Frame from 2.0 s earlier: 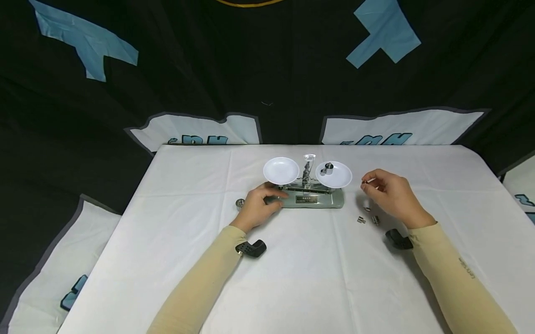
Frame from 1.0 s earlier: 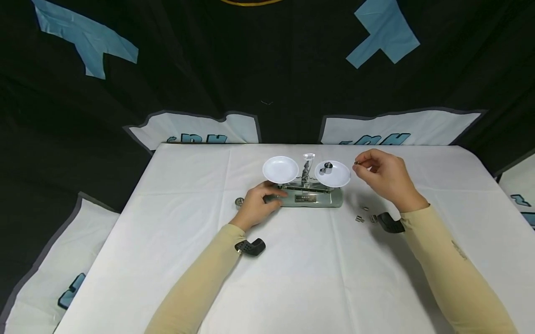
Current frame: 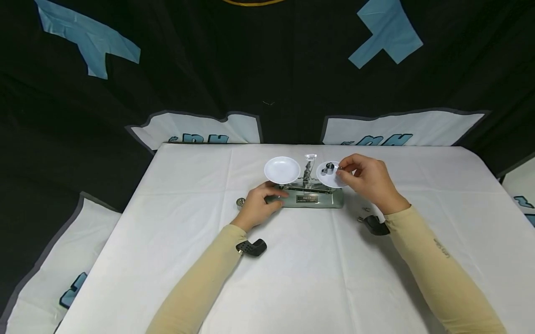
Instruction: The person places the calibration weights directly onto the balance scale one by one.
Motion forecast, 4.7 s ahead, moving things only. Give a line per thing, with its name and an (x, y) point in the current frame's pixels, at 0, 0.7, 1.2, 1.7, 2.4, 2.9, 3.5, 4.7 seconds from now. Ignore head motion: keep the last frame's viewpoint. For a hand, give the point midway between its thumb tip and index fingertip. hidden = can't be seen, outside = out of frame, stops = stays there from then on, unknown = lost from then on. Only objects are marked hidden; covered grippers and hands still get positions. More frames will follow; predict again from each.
right hand: (333, 170) (330, 171) (328, 173) (327, 173) (327, 175) (332, 171) (357, 168) (369, 193)

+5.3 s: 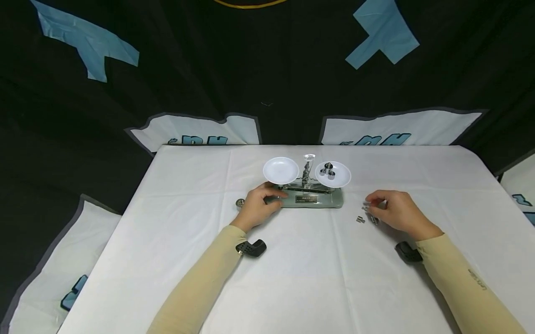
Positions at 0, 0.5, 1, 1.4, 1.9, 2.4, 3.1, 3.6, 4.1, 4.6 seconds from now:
tiny steel calibration weight: (366, 208) (366, 208) (365, 207) (364, 206) (363, 204) (362, 199) (364, 184) (363, 174) (357, 166) (349, 163)
right hand: (360, 205) (357, 207) (356, 208) (355, 207) (355, 205) (354, 199) (357, 184) (356, 174) (349, 167) (343, 163)

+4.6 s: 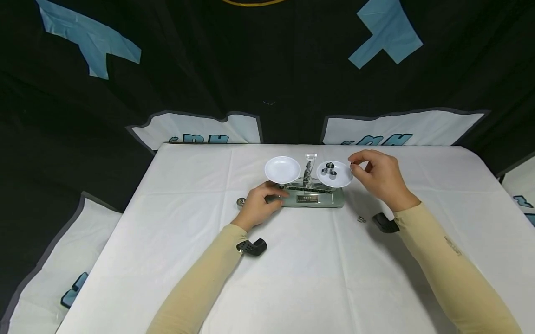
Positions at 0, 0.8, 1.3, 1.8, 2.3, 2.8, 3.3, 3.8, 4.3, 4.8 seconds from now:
tiny steel calibration weight: (351, 163) (340, 160) (334, 166) stops
right hand: (344, 163) (334, 162) (329, 166) (329, 166) (329, 166) (333, 162) (355, 160) (370, 176) (371, 198) (369, 214)

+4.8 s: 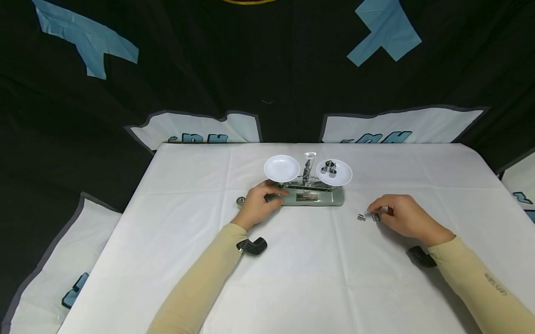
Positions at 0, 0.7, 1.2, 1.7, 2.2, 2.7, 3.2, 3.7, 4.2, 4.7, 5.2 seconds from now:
medium steel calibration weight: (376, 217) (376, 217) (378, 218) (377, 217) (376, 216) (375, 213) (373, 208) (372, 200) (371, 186) (370, 171) (355, 162)
right hand: (368, 213) (367, 220) (369, 219) (366, 217) (368, 218) (367, 217) (366, 210) (366, 201) (363, 186) (362, 172) (348, 164)

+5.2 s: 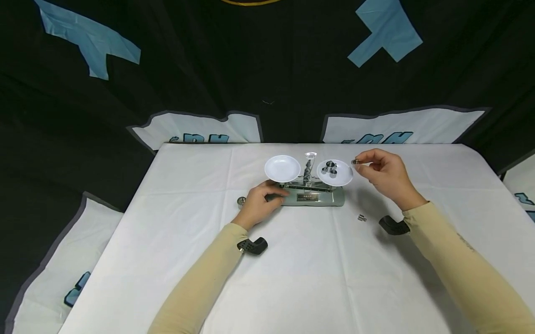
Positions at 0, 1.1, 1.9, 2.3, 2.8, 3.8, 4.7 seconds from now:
medium steel calibration weight: (355, 162) (342, 169) stops
right hand: (349, 164) (336, 171) (333, 172) (333, 171) (358, 166) (358, 212) (348, 214)

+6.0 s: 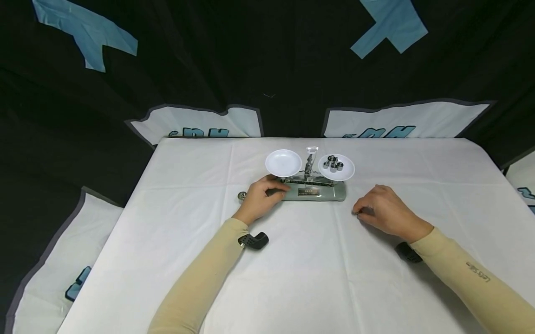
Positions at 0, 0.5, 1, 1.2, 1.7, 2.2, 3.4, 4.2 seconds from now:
small steel calibration weight: (357, 214) (356, 215) (356, 215) (356, 213) (364, 189) (366, 176) (350, 164) (341, 168)
right hand: (350, 215) (350, 215) (351, 215) (350, 212) (357, 191) (358, 177) (343, 163) (335, 170)

